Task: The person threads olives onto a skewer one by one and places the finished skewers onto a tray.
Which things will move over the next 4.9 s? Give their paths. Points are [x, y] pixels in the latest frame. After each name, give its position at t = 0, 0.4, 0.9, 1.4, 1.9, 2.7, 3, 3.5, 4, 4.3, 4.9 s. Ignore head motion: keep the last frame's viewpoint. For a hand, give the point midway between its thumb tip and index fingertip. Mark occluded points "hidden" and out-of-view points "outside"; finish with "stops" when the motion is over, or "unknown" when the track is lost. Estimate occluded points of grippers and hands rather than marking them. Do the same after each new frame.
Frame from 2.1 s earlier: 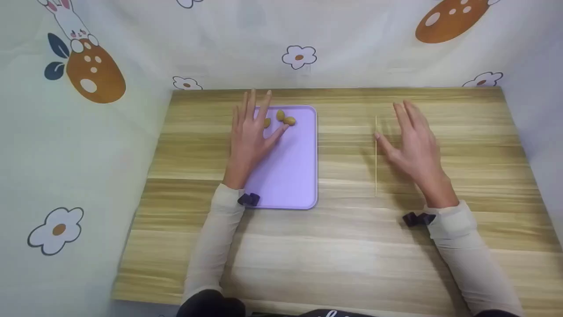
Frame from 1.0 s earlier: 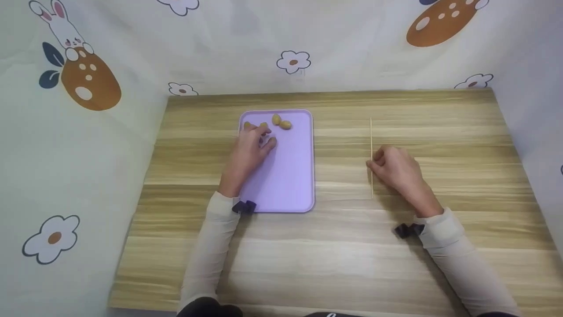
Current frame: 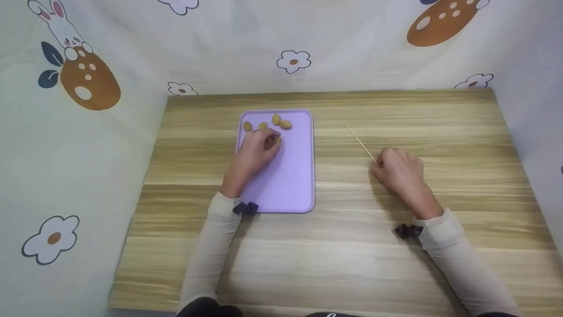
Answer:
thin wooden skewer: [369, 154] [373, 156] [369, 153] [351, 150] [332, 154] [333, 154] [332, 153] [329, 150] [327, 150] stops
green olive: [278, 139] [282, 136] [287, 132] [290, 132] [296, 135] [297, 136] [297, 133] [295, 129] [287, 124] stops
left hand: [276, 142] [279, 138] [284, 133] [283, 130] [289, 133] [291, 135] [292, 133] [289, 131] [281, 126] [282, 123] [285, 126]
right hand: [378, 171] [386, 173] [378, 170] [361, 165] [348, 167] [344, 165] [342, 165] [340, 165] [339, 168] stops

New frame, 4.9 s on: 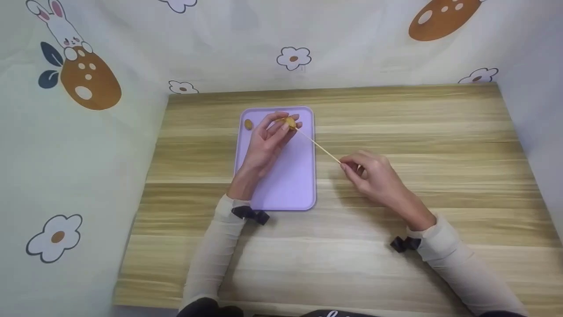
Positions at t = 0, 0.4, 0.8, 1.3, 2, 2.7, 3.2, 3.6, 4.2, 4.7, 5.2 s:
thin wooden skewer: [325, 150] [324, 152] [325, 151] [322, 143] [317, 135] [313, 134] stops
green olive: [290, 123] [294, 125] [299, 128] [283, 117] [276, 115] [284, 118] [294, 124] [301, 129] [316, 139] [323, 144] [330, 151]
left hand: [285, 124] [289, 127] [293, 131] [277, 120] [271, 117] [280, 123] [289, 130] [296, 134] [312, 144] [320, 148] [327, 155]
right hand: [338, 169] [335, 170] [336, 169] [340, 162] [345, 159] [344, 160] [345, 158] [343, 161] stops

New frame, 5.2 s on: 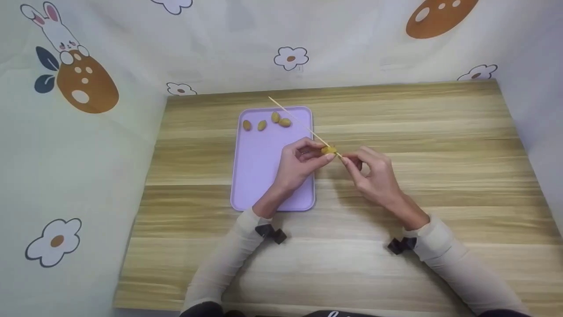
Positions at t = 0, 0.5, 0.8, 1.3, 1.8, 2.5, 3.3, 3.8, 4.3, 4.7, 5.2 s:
thin wooden skewer: [311, 130] [314, 126] [320, 119] [320, 120] [317, 123] [316, 123] [310, 132] stops
green olive: [329, 151] [332, 146] [337, 143] [337, 143] [336, 145] [335, 146] [329, 152] stops
green olive: [247, 125] [247, 125] [247, 125] [248, 125] [248, 125] [262, 107] [268, 103] [265, 99] [260, 96] [263, 98] [264, 100]
left hand: [325, 155] [327, 148] [290, 115] [249, 116] [249, 125] [257, 106] [262, 102] [258, 100] stops

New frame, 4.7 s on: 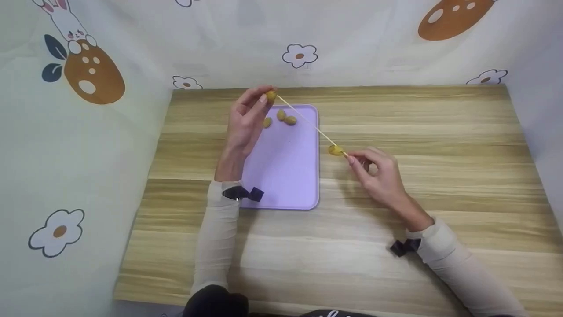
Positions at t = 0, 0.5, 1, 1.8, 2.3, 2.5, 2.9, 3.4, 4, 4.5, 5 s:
green olive: [271, 95] [272, 97] [269, 96] [269, 98] [272, 99] [271, 100] [272, 96] [277, 98] [286, 102] [286, 102] [291, 103]
left hand: [265, 97] [265, 98] [262, 97] [262, 99] [265, 100] [264, 98] [266, 96] [271, 100] [282, 104] [281, 103] [287, 105]

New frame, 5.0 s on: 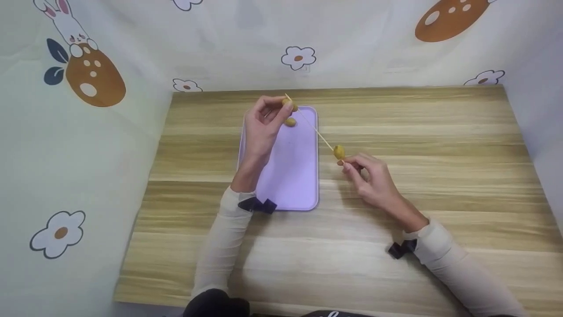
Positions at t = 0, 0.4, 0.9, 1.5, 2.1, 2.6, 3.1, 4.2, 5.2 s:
thin wooden skewer: [319, 133] [320, 132] [322, 129] [324, 127] [327, 125] [328, 125] [330, 125] [331, 124] [352, 127]
green olive: [340, 152] [341, 151] [343, 150] [346, 147] [349, 146] [351, 146] [352, 145] [351, 146] [367, 149]
green olive: [290, 105] [293, 107] [299, 110] [308, 114] [316, 121] [323, 127] [330, 131] [336, 138] [355, 140]
left hand: [286, 106] [290, 109] [296, 113] [306, 119] [312, 125] [320, 131] [327, 135] [334, 141] [273, 119]
right hand: [339, 168] [340, 167] [342, 165] [345, 163] [347, 161] [348, 160] [349, 160] [347, 161] [363, 167]

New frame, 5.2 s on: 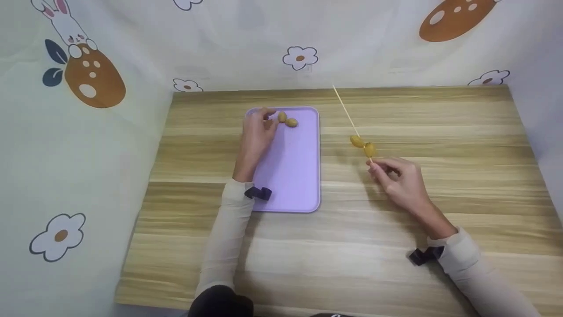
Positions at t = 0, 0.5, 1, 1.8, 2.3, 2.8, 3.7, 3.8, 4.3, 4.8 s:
thin wooden skewer: [355, 129] [350, 131] [341, 140] [329, 148] stops
green olive: [369, 151] [366, 153] [360, 158] [353, 165] stops
green olive: [357, 142] [353, 145] [346, 151] [339, 161] stops
green olive: [267, 124] [273, 118] [278, 113] [293, 116] stops
left hand: [274, 120] [265, 122] [275, 115] [289, 118] stops
right hand: [366, 169] [363, 171] [358, 176] [354, 182] stops

